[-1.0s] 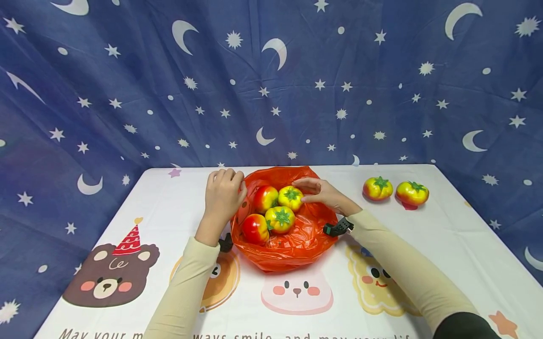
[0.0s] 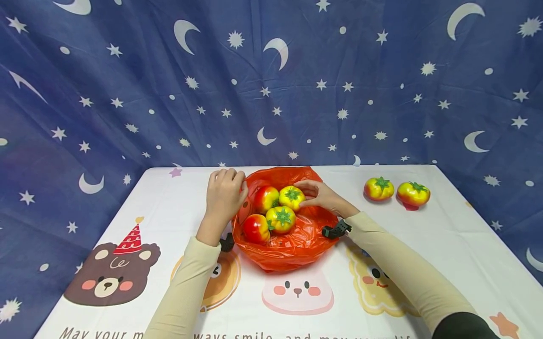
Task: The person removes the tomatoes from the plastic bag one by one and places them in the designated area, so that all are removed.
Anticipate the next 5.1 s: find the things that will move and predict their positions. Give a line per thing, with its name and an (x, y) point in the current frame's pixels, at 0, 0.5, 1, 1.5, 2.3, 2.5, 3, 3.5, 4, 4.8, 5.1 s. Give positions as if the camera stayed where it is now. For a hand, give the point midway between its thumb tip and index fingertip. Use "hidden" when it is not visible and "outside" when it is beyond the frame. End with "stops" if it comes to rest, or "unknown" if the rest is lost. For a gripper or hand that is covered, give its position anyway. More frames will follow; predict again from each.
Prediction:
yellow-red tomato: (292, 198) (293, 198) (297, 200) (297, 200) (299, 200) (300, 201) (300, 200) (301, 200) (302, 199) (307, 197) (310, 194)
right hand: (295, 194) (297, 195) (301, 196) (301, 197) (303, 196) (304, 196) (302, 197) (303, 196) (305, 195) (312, 192) (315, 190)

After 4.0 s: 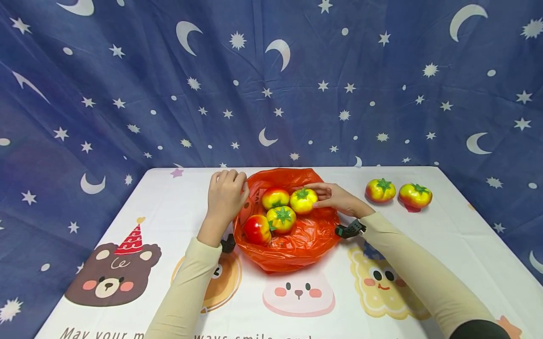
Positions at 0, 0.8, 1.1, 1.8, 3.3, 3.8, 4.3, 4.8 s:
yellow-red tomato: (304, 201) (308, 198) (312, 196) (325, 190) (369, 182) (391, 178) (413, 180) (427, 186)
right hand: (307, 196) (313, 194) (316, 191) (330, 186) (378, 180) (400, 178) (424, 180) (438, 187)

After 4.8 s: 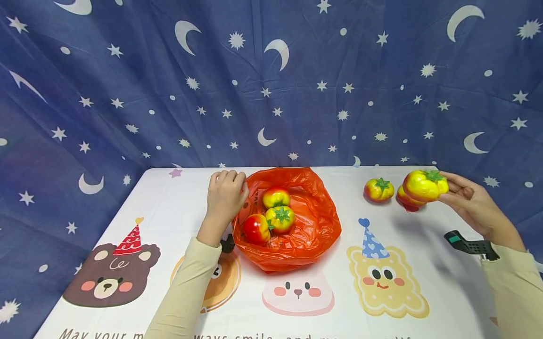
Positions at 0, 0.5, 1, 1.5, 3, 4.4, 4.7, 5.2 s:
yellow-red tomato: (425, 186) (433, 196) (436, 205) (436, 213) (435, 218) (437, 223) stops
right hand: (436, 186) (445, 197) (447, 207) (445, 213) (444, 218) (460, 212) (465, 200) (456, 181)

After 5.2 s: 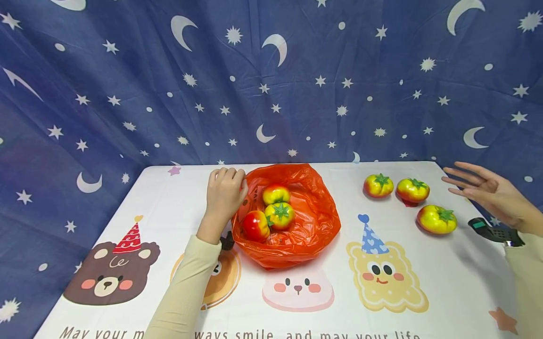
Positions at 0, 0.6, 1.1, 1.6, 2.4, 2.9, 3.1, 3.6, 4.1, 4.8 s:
right hand: (455, 177) (418, 167) (382, 166) (348, 166) (305, 175) (289, 182) (285, 184) (279, 187) stops

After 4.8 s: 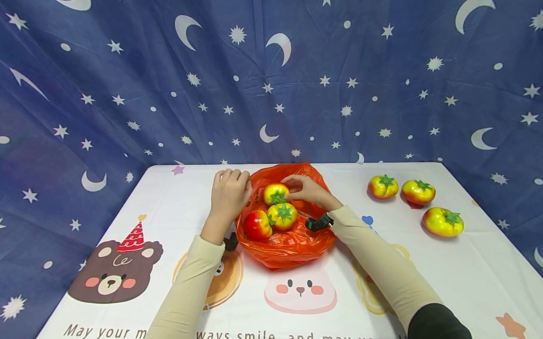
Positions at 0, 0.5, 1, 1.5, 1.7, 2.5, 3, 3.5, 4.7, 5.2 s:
yellow-red tomato: (277, 195) (288, 194) (293, 196) (297, 195) (298, 196) (305, 200) (306, 201) (307, 202) (310, 201) (315, 194)
right hand: (282, 191) (292, 190) (296, 190) (301, 190) (301, 190) (308, 189) (308, 193) (310, 196) (312, 198) (318, 191)

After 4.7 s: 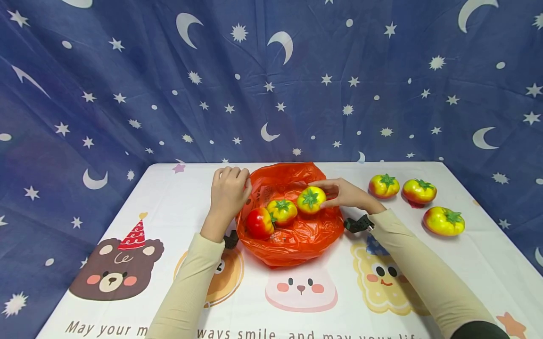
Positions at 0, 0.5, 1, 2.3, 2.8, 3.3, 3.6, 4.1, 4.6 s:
yellow-red tomato: (311, 200) (316, 193) (327, 188) (369, 192) (377, 200) (384, 206) (384, 210) (378, 210) (373, 208)
right hand: (313, 196) (319, 190) (332, 185) (373, 188) (382, 196) (389, 203) (390, 206) (383, 206) (379, 204)

